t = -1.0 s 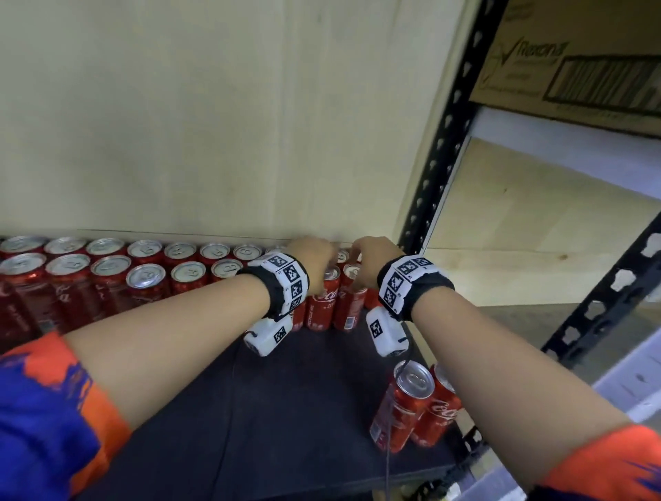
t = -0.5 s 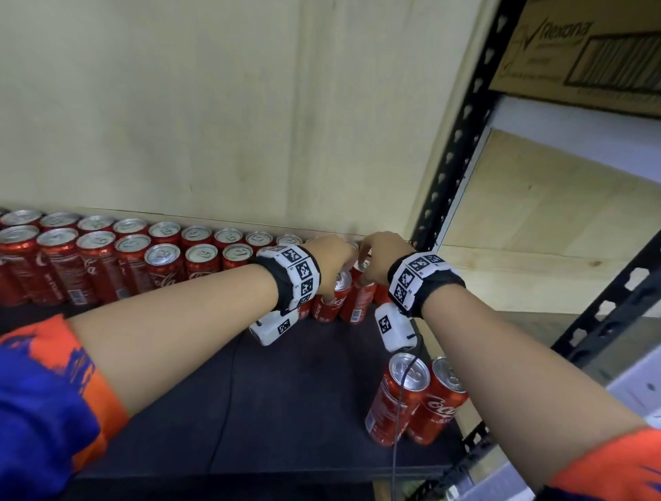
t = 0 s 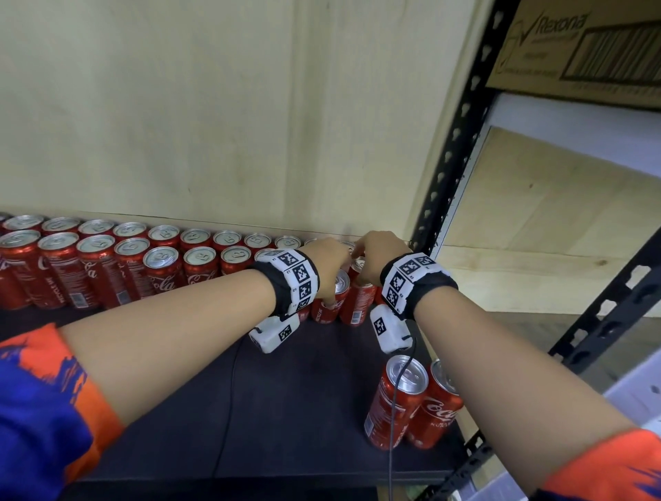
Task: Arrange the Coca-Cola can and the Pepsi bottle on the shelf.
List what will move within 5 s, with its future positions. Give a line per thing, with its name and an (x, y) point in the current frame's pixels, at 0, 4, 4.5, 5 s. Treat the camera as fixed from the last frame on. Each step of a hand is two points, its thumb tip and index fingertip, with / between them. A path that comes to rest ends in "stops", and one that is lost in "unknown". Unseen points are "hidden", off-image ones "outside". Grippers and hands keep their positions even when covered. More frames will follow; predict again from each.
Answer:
red Coca-Cola can: (329, 301) (364, 324) stops
red Coca-Cola can: (358, 299) (406, 312) stops
left hand: (333, 303)/(337, 276) (314, 251)/(314, 229) (274, 265)/(272, 242) (273, 282)/(272, 255)
right hand: (359, 278)/(358, 263) (366, 258)/(371, 247) (298, 260)/(306, 246) (297, 268)/(299, 249)

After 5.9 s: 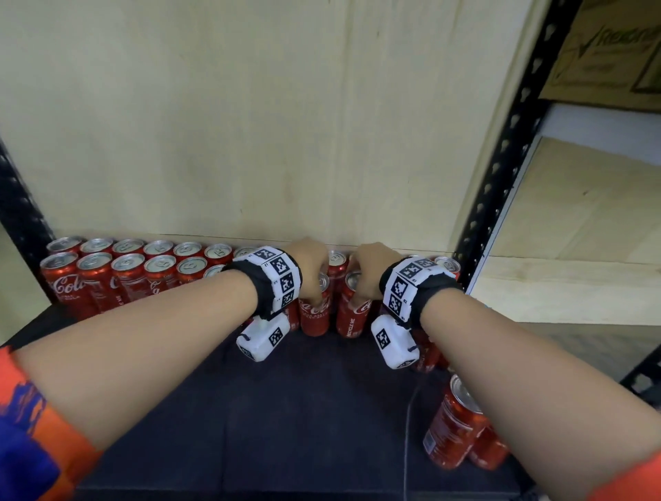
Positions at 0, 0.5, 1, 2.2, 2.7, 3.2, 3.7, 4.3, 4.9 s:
red Coca-Cola can: (315, 307) (334, 333) (338, 399) (345, 421) stops
red Coca-Cola can: (352, 307) (379, 328) (391, 399) (390, 420) stops
red Coca-Cola can: (301, 313) (301, 313) (301, 313) (301, 313) (301, 313) (301, 313) (301, 313) (268, 298) (273, 302)
left hand: (321, 308)/(314, 282) (343, 331)/(344, 298) (349, 406)/(356, 364) (357, 437)/(363, 388) (357, 439)/(363, 389) (308, 324)/(314, 284) (257, 256)/(254, 234) (254, 290)/(244, 276) (256, 310)/(257, 284)
right hand: (350, 302)/(358, 280) (373, 328)/(383, 287) (383, 403)/(392, 348) (373, 424)/(386, 377) (372, 428)/(386, 375) (347, 302)/(356, 270) (284, 270)/(302, 251) (271, 292)/(279, 261) (277, 304)/(286, 276)

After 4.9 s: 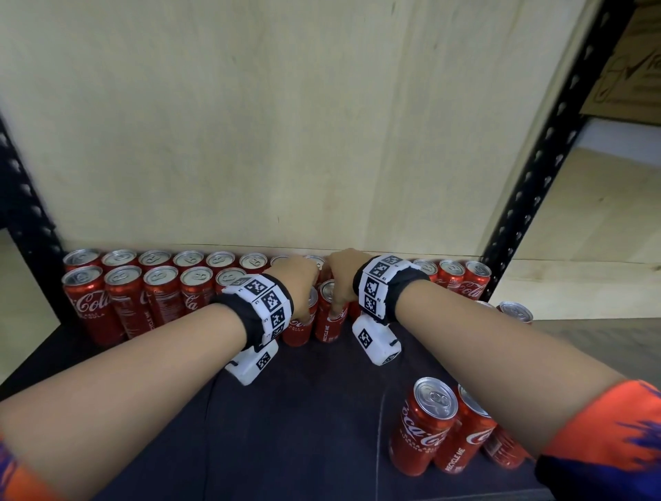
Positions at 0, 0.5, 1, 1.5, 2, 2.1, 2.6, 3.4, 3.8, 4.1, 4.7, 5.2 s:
red Coca-Cola can: (299, 318) (306, 317) (361, 313) (402, 341) (414, 345) (414, 344) (410, 343) (403, 341) (403, 340) (396, 329) stops
red Coca-Cola can: (329, 313) (345, 313) (407, 304) (445, 332) (454, 341) (455, 342) (447, 340) (438, 340) (438, 339) (429, 328) stops
red Coca-Cola can: (230, 280) (230, 280) (230, 280) (230, 280) (230, 280) (230, 280) (230, 280) (230, 280) (230, 280) (230, 280) (230, 280) (230, 306)
red Coca-Cola can: (270, 299) (270, 299) (270, 299) (270, 299) (270, 299) (270, 299) (270, 299) (270, 299) (270, 299) (270, 299) (270, 299) (257, 307)
left hand: (309, 321)/(305, 294) (318, 316)/(313, 288) (372, 306)/(362, 272) (411, 337)/(400, 304) (427, 346)/(415, 314) (427, 346)/(414, 315) (426, 345)/(414, 312) (421, 343)/(411, 310) (426, 343)/(410, 304) (361, 291)/(355, 251) (249, 291)/(240, 259) (236, 301)/(230, 282)
right hand: (329, 315)/(330, 285) (347, 310)/(344, 281) (398, 301)/(395, 273) (429, 325)/(432, 302) (439, 337)/(447, 315) (438, 338)/(449, 315) (436, 337)/(436, 313) (434, 336)/(432, 318) (436, 334)/(430, 309) (412, 268)/(410, 233) (291, 286)/(298, 251) (249, 309)/(260, 273)

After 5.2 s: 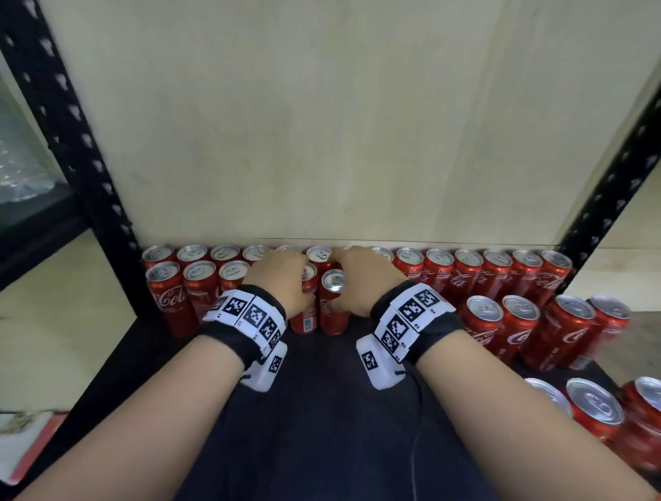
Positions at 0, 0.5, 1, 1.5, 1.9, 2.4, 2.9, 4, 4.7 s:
red Coca-Cola can: (304, 301) (306, 305) (324, 333) (359, 384) (391, 413) (405, 438) stops
red Coca-Cola can: (334, 302) (331, 307) (362, 330) (417, 379) (446, 417) (456, 436) (459, 443) (465, 439) (466, 439)
left hand: (312, 296)/(303, 276) (305, 302)/(308, 271) (327, 339)/(334, 300) (369, 398)/(383, 347) (406, 436)/(417, 375) (431, 473)/(432, 400) (421, 468)/(432, 400) (413, 471)/(430, 407) (410, 473)/(431, 409)
right hand: (329, 305)/(334, 268) (333, 311)/(327, 280) (361, 337)/(355, 294) (415, 389)/(405, 332) (447, 431)/(435, 369) (458, 459)/(439, 387) (460, 472)/(441, 389) (467, 464)/(448, 387) (470, 460)/(452, 382)

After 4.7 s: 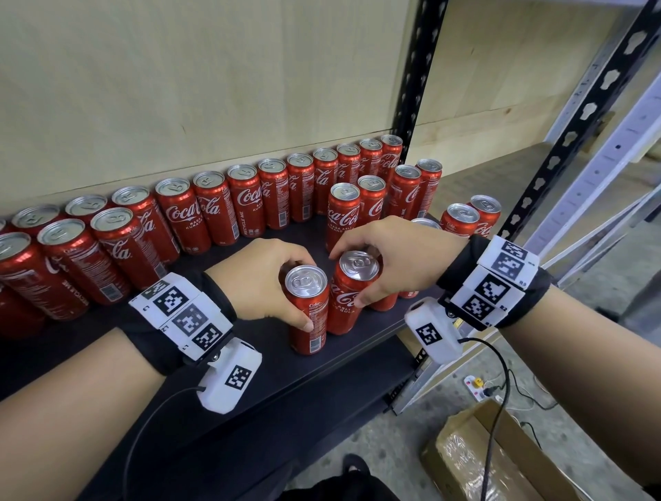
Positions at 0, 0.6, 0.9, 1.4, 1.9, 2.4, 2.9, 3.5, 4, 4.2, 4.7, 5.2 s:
red Coca-Cola can: (82, 261) (82, 261) (82, 261) (82, 261) (82, 261) (63, 264) (81, 266) (132, 249) (243, 222) (267, 221) (275, 235) (275, 235)
red Coca-Cola can: (126, 248) (126, 248) (126, 248) (126, 248) (126, 248) (117, 249) (123, 251) (193, 232) (289, 209) (303, 216) (305, 225) (304, 224)
left hand: (314, 330)/(319, 279) (307, 327)/(317, 273) (287, 318)/(301, 257) (211, 245)/(204, 204) (90, 228)/(62, 196) (73, 229)/(38, 227) (90, 248)/(63, 233) (142, 239)/(114, 208) (244, 217)/(229, 189) (271, 219)/(254, 191) (283, 236)/(267, 209) (281, 238)/(265, 209)
right hand: (354, 300)/(330, 253) (350, 292)/(325, 240) (336, 273)/(315, 230) (245, 220)/(241, 192) (133, 220)/(128, 182) (102, 240)/(105, 223) (117, 253)/(101, 222) (191, 229)/(162, 204) (289, 206)/(258, 183) (302, 214)/(273, 193) (304, 231)/(277, 205) (302, 234)/(283, 209)

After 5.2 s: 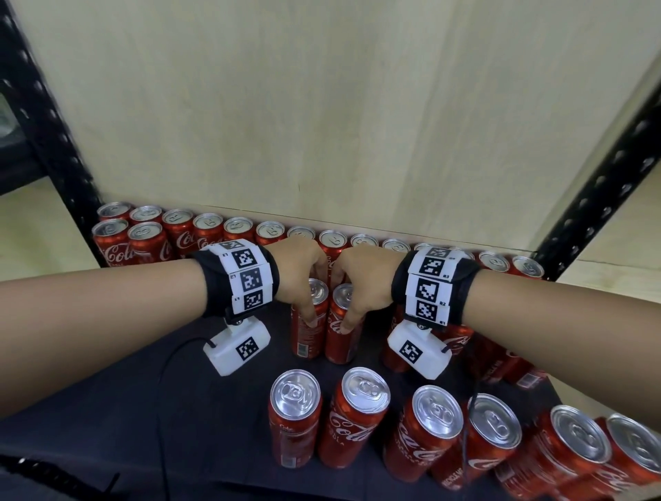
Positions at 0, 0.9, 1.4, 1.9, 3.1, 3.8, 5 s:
red Coca-Cola can: (309, 320) (277, 303) stops
red Coca-Cola can: (343, 324) (318, 308) stops
red Coca-Cola can: (114, 243) (114, 243) (110, 256) (123, 260) (121, 285) (163, 362) (165, 395)
red Coca-Cola can: (149, 243) (149, 243) (139, 257) (146, 259) (178, 288) (219, 362) (219, 407)
left hand: (317, 324)/(324, 285) (131, 200)/(126, 171) (101, 238)/(102, 218) (118, 252)/(112, 216) (106, 291)/(123, 251) (139, 376)/(183, 319) (139, 424)/(180, 363)
right hand: (337, 332)/(341, 294) (180, 208)/(198, 169) (114, 241)/(135, 223) (123, 260)/(141, 221) (137, 294)/(162, 246) (176, 373)/(200, 318) (171, 426)/(197, 367)

